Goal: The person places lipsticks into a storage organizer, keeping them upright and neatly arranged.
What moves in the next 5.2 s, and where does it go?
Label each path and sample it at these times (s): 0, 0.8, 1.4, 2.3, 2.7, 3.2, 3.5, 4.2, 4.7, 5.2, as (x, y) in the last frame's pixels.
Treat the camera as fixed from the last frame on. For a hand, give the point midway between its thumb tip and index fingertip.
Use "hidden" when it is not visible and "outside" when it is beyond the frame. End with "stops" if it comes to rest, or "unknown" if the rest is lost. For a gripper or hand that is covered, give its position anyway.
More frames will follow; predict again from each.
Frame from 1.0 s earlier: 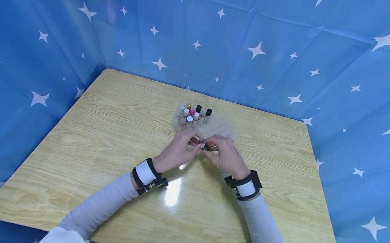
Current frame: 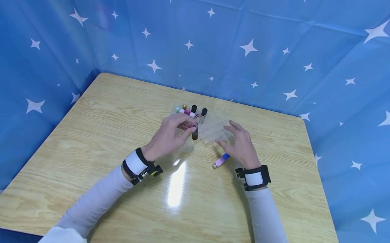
dark brown lipstick tube: (195, 133) (197, 118) (196, 121) (196, 121) (196, 121) (197, 121) (197, 121) (197, 121) (196, 123) (195, 124)
left hand: (195, 127) (198, 114) (198, 116) (197, 121) (197, 122) (196, 123) (196, 123) (195, 123) (200, 129) (195, 145)

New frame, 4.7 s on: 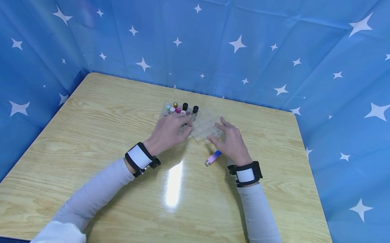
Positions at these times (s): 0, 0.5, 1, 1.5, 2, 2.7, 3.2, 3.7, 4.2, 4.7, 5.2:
pink and blue gradient lipstick: (213, 158) (213, 158) (214, 156) (206, 157) (202, 153) (195, 151) (193, 149) (191, 148) (186, 139) (180, 123) (181, 121)
left hand: (191, 127) (186, 143) (185, 146) (188, 151) (192, 155) (192, 149) (192, 147) (193, 143) (188, 135) (182, 119) (182, 117)
right hand: (210, 131) (214, 132) (214, 153) (207, 159) (200, 156) (194, 156) (192, 155) (191, 147) (210, 129) stops

